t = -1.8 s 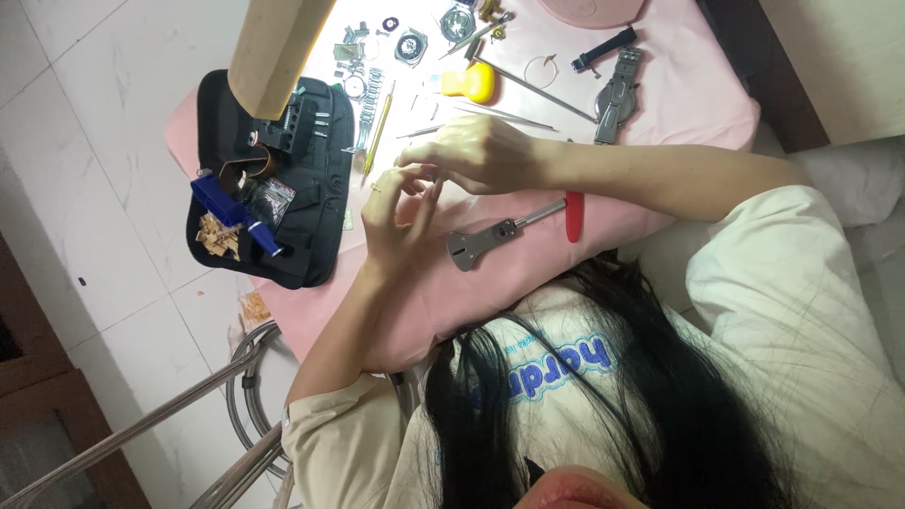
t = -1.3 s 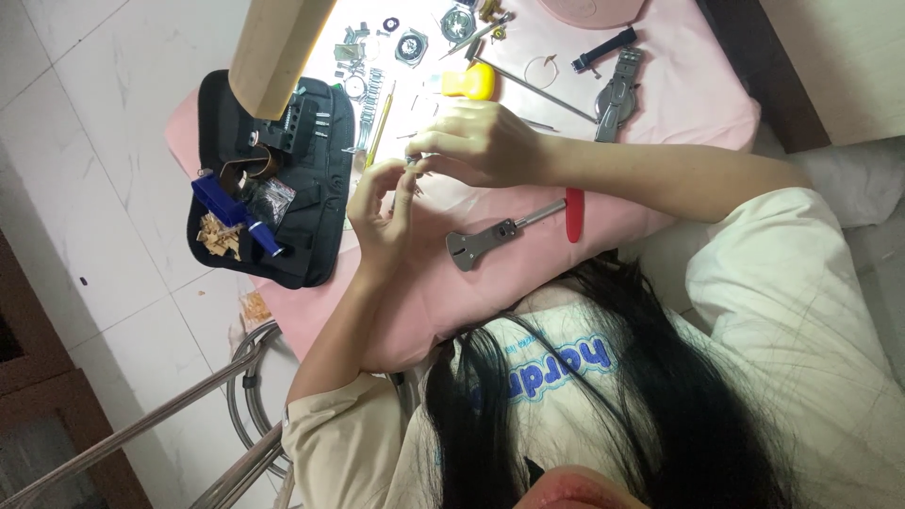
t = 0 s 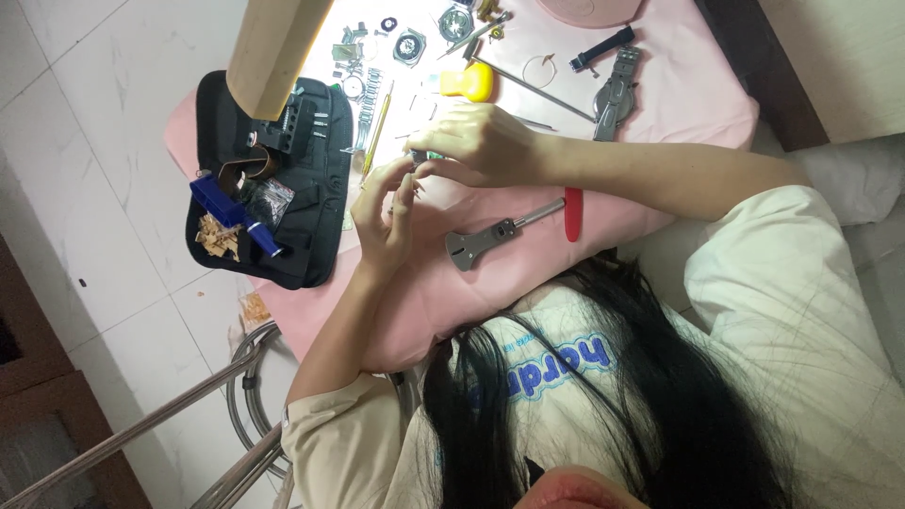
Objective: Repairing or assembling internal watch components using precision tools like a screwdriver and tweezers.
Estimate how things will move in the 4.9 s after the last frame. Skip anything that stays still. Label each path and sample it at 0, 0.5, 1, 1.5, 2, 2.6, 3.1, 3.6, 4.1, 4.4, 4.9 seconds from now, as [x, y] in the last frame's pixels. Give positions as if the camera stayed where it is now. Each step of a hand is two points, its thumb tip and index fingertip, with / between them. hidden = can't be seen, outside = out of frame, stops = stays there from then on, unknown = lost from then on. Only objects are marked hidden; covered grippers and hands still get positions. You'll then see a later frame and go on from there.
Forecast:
left hand: [404, 183]/[411, 160] [412, 184]/[415, 156] [415, 187]/[418, 163] [416, 187]/[418, 162] [422, 183]/[419, 161] [420, 181]/[419, 162] [420, 181]/[420, 164] [411, 183]/[418, 173] [416, 185]/[418, 168] [414, 181]/[416, 164] [426, 181]/[418, 163]
right hand: [415, 174]/[411, 144] [414, 180]/[410, 148] [418, 179]/[418, 152] [417, 176]/[414, 152] [417, 171]/[420, 145] [419, 169]/[428, 155] [422, 172]/[434, 159] [423, 178]/[436, 160] [419, 168]/[449, 164] [421, 162]/[440, 150] [420, 165]/[437, 153]

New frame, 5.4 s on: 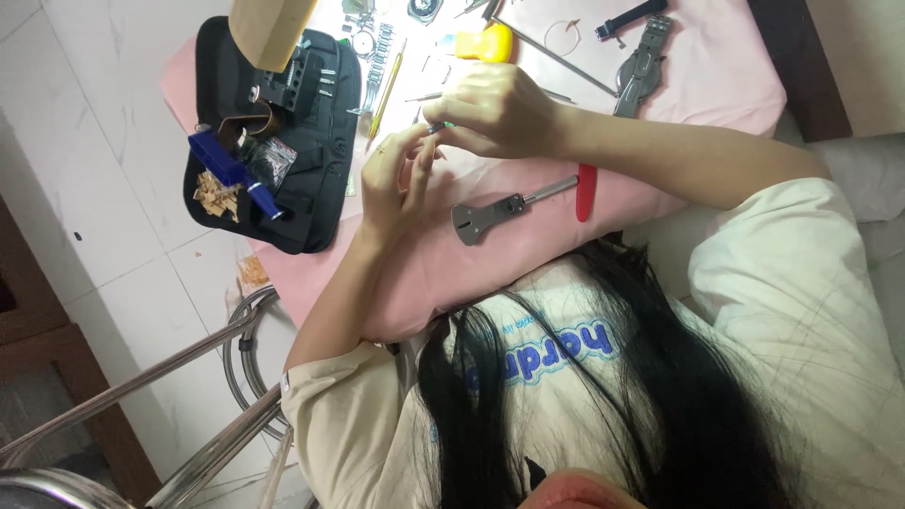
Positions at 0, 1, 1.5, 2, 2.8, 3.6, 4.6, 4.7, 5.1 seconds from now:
thin steel pin punch: [426, 98] [426, 98] [426, 98] [426, 98] [426, 98] [437, 83] [437, 77] [436, 74] [441, 66]
metal watch band piece: [436, 127] [429, 125] [430, 127] [429, 132] [393, 115] [410, 111] [415, 114] stops
left hand: [424, 153]/[429, 130] [412, 135]/[414, 135] [427, 140]/[425, 124] [422, 138]/[425, 126] [398, 121]/[390, 100] [401, 123]/[402, 110] [405, 126]/[405, 117] stops
right hand: [430, 131]/[430, 114] [426, 144]/[441, 117] [427, 129]/[440, 115] [437, 122]/[450, 125] [451, 92]/[454, 74] [457, 83]/[454, 78] [453, 76]/[449, 71] [447, 65]/[447, 70] [434, 69]/[434, 65]

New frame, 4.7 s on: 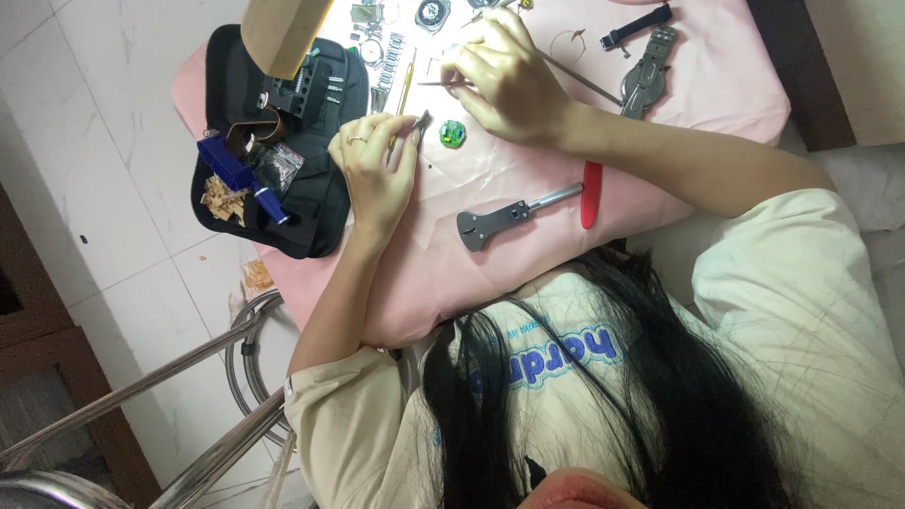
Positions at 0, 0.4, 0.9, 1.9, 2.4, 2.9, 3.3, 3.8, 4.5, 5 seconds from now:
thin steel pin punch: [445, 83] [452, 76] [427, 112] [404, 122] [402, 127] [413, 115] [411, 121] [408, 121] [395, 117] [395, 123]
left hand: [413, 133]/[413, 124] [415, 130]/[416, 122] [425, 127]/[426, 119] [419, 123]/[424, 119] [414, 124]/[423, 116] [423, 116]/[422, 120] [419, 120]/[423, 120] stops
right hand: [453, 74]/[454, 79] [442, 78]/[442, 74] [433, 110]/[434, 106] [450, 67]/[459, 45] unknown

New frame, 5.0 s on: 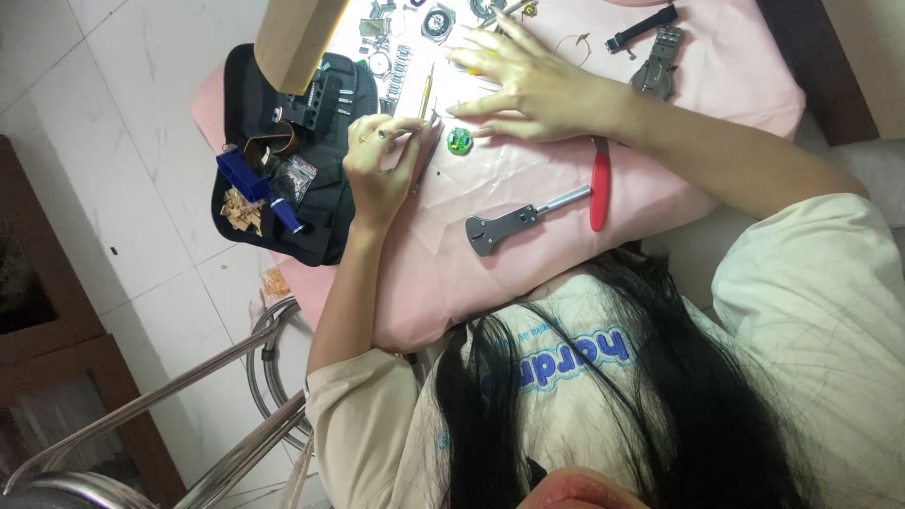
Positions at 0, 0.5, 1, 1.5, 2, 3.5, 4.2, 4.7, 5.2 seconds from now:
small watchmaker's hammer: hidden hidden hidden hidden hidden [520, 17] [471, 65] [477, 74] [477, 71]
thin steel pin punch: [396, 133] [416, 110] [422, 108] [412, 127] [409, 124] [414, 116] [420, 108] stops
metal watch band piece: [434, 123] [449, 106] [450, 117] stops
left hand: [418, 126]/[418, 128] [434, 111]/[435, 110] [440, 110]/[436, 113] [423, 121]/[437, 109] [419, 120]/[429, 108] [424, 118]/[431, 107] [431, 115]/[435, 116] [436, 117]/[437, 101] [436, 119]/[439, 109]
right hand: [479, 132]/[452, 116] [480, 134]/[456, 116] [460, 125]/[427, 103] [483, 51]/[479, 7] [555, 6]/[601, 20] [537, 23]/[538, 17] [473, 66]/[483, 63] [487, 69]/[504, 70] [483, 72]/[497, 66]

